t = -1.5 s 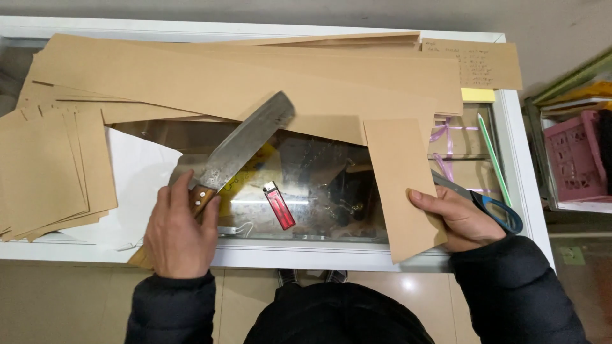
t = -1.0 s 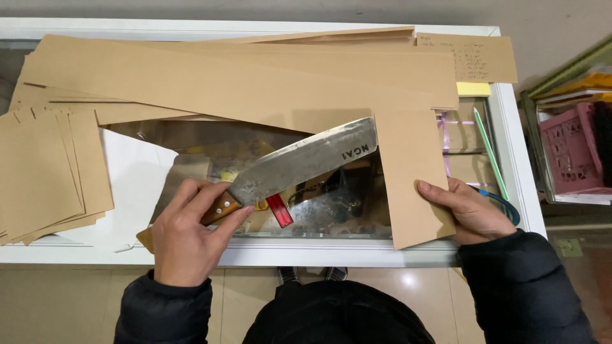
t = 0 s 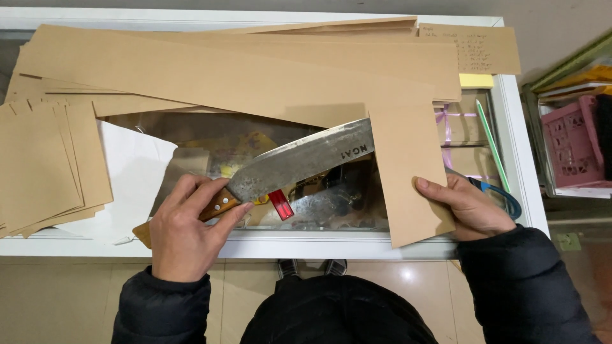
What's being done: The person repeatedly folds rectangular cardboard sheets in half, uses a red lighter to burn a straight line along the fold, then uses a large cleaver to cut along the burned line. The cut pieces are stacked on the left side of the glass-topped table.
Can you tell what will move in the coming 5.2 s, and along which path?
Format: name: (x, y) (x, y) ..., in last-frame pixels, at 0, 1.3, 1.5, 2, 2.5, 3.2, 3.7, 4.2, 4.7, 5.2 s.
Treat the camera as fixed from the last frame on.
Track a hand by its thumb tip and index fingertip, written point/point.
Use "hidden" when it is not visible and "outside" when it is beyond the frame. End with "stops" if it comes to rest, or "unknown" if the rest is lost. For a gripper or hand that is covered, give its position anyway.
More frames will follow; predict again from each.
cleaver with wooden handle: (260, 178) (300, 185) (272, 191) (310, 187) (270, 190) (300, 185) (280, 185) (295, 182) (234, 162) (193, 192)
short folded brown cardboard: (409, 173) (383, 196) (395, 198) (371, 200) (389, 202) (373, 204) (378, 206) (368, 213) (369, 221) (386, 190)
left hand: (249, 206)/(227, 181) (289, 208)/(270, 183) (265, 214)/(245, 188) (304, 204)/(286, 181) (262, 215)/(241, 185) (290, 206)/(273, 179) (271, 209)/(253, 180) (280, 205)/(268, 177) (229, 192)/(202, 162) (194, 214)/(170, 199)
right hand: (418, 183)/(404, 183) (395, 208)/(382, 201) (407, 208)/(393, 200) (384, 213)/(373, 211) (406, 214)/(392, 211) (389, 218)/(375, 214) (394, 220)/(380, 216) (385, 227)/(368, 224) (384, 230)/(373, 232) (400, 191)/(387, 190)

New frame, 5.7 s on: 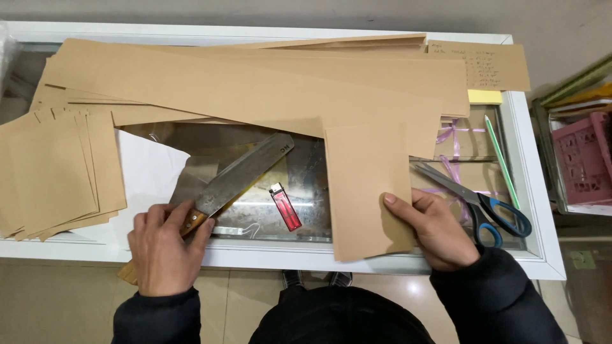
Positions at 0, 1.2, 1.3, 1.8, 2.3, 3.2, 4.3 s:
cleaver with wooden handle: (213, 198) (216, 200) (216, 200) (210, 201) (201, 204) stops
short folded brown cardboard: (369, 189) (69, 172) stops
long brown cardboard strip: (251, 88) (251, 88) (251, 88) (246, 90) (250, 93) (305, 189) (357, 198)
left hand: (212, 222)/(191, 200) (31, 207)/outside (76, 203)/(37, 187) (195, 221)/(180, 190) (241, 222)/(237, 202) (119, 152)/(133, 150) (377, 239)/(378, 196)
right hand: (389, 198)/(377, 200) (390, 177)/(370, 172) (396, 170)/(379, 166) (425, 128)/(454, 120) (435, 118)/(432, 125) (516, 207)/(502, 214) (448, 209)/(437, 223)

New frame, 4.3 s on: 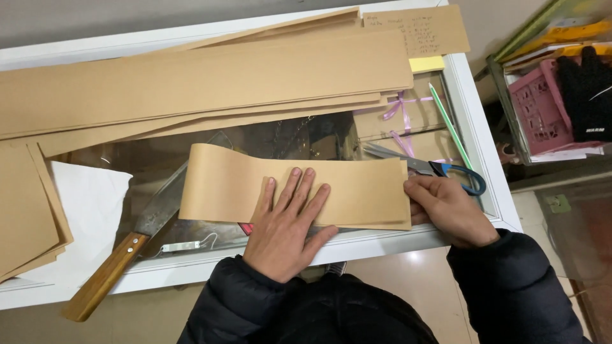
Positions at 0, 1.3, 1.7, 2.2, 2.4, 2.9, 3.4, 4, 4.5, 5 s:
red lighter: (246, 228) (246, 228) (246, 228) (246, 228) (246, 228) (246, 228) (246, 228) (227, 204) (241, 196) (262, 175)
long brown cardboard strip: (301, 191) (300, 194) (357, 190) (389, 198) (389, 198) (381, 200) (380, 199) (381, 199) (382, 198) (385, 205)
left hand: (334, 228)/(328, 184) (332, 220)/(337, 191) (309, 209)/(302, 171) (285, 222)/(284, 189) (278, 224)/(283, 194) (275, 230)/(282, 191) (278, 229)/(280, 189) (238, 210)/(213, 185) (249, 203)/(244, 186) (260, 184)/(263, 174)
right hand: (405, 183)/(397, 199) (400, 191)/(393, 199) (463, 190)/(454, 192) (497, 194)/(486, 195) (498, 193)/(491, 198) (508, 185)/(508, 190) (297, 206)/(292, 185) (288, 207)/(285, 182) (284, 216)/(281, 195) (276, 223)/(275, 201)

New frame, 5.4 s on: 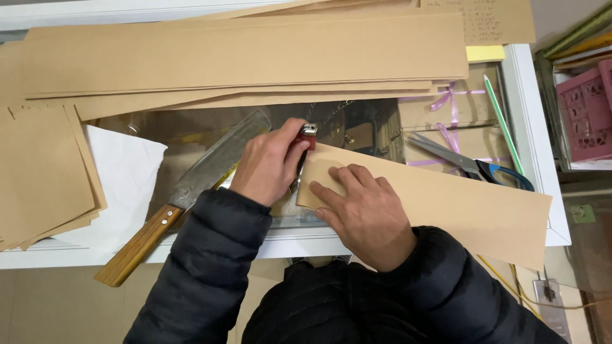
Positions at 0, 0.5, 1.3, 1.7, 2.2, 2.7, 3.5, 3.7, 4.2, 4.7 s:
red lighter: (307, 137) (304, 145) (280, 191) (306, 135) (295, 192) (254, 209) (252, 213) stops
long brown cardboard strip: (426, 204) (424, 204) (423, 203) (423, 204) (424, 204) (424, 203) (420, 222) (412, 236) (391, 226) (377, 213)
left hand: (307, 145)/(309, 132) (304, 153)/(305, 139) (288, 196)/(291, 183) (307, 141)/(306, 126) (297, 193)/(298, 183) (267, 205)/(257, 174) (335, 212)/(333, 192) (339, 214)/(338, 193) (337, 214)/(332, 185) (317, 192)/(321, 188)
right hand: (316, 210)/(311, 188) (315, 207)/(316, 185) (319, 208)/(317, 184) (321, 212)/(319, 181) (328, 210)/(325, 178) (372, 198)/(393, 146) (371, 212)/(399, 172) (370, 218)/(403, 172) (390, 222)/(412, 174) (399, 231)/(389, 229)

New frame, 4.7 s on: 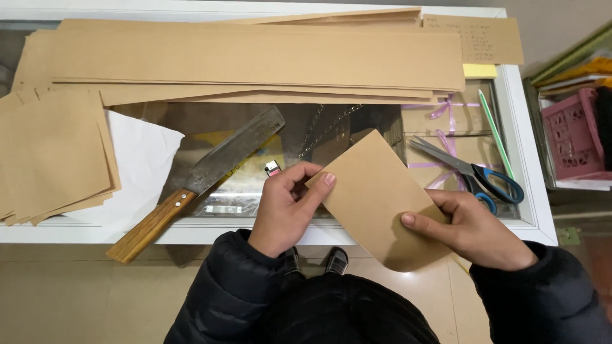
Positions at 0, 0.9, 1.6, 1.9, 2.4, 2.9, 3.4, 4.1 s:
cleaver with wooden handle: (201, 179) (201, 179) (268, 172) (282, 173) (284, 174) (331, 169) (335, 165) (307, 180)
long brown cardboard strip: (384, 203) (431, 182) (438, 180) (438, 184) (434, 182) (399, 185) (398, 190) (415, 194)
left hand: (331, 178)/(333, 176) (210, 197)/(178, 168) (257, 206)/(235, 168) (269, 204)/(251, 170) (270, 205)/(253, 171) (324, 191)/(306, 162) (327, 184)/(312, 157) (295, 206)/(279, 172)
right hand: (404, 221)/(393, 222) (447, 183)/(434, 195) (451, 182)/(434, 193) (452, 185)/(436, 194) (450, 185)/(433, 192) (414, 193)/(404, 197) (411, 200)/(405, 214) (429, 206)/(426, 221)

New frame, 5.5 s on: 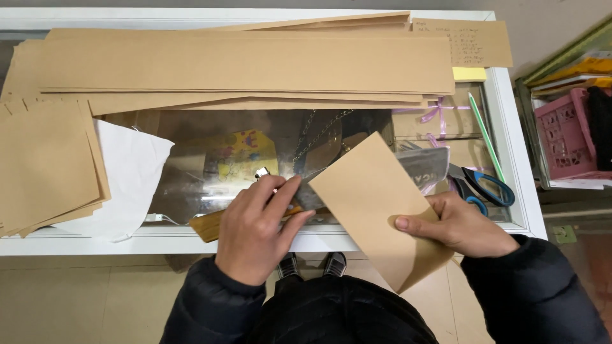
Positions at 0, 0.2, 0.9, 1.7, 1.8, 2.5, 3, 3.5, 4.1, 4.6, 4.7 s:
cleaver with wooden handle: (316, 193) (318, 188) (307, 180) (277, 150) (246, 139) (170, 160) (157, 171) stops
red lighter: (264, 177) (264, 177) (264, 177) (264, 177) (264, 177) (264, 177) (261, 180) (211, 192) (211, 192) hidden hidden
long brown cardboard strip: (382, 210) (380, 211) (388, 212) (388, 220) (394, 221) (394, 170) (411, 139) (382, 139) (259, 149) (278, 151) (280, 154)
left hand: (309, 210)/(294, 180) (310, 206)/(295, 176) (297, 209)/(281, 177) (266, 195)/(249, 162) (246, 188)/(221, 154) (196, 182)/(166, 171) (292, 210)/(287, 194) (297, 201)/(290, 166) (195, 168)/(204, 185) (218, 177)/(218, 175) (219, 177)/(219, 175)
right hand: (398, 223)/(388, 228) (396, 225)/(385, 230) (403, 223)/(400, 236) (404, 229)/(404, 244) (409, 228)/(409, 240) (386, 148)/(396, 145) (437, 114)/(425, 100) (401, 131)/(397, 138) (406, 192)/(401, 199) (381, 197)/(384, 181) (382, 196)/(386, 179)

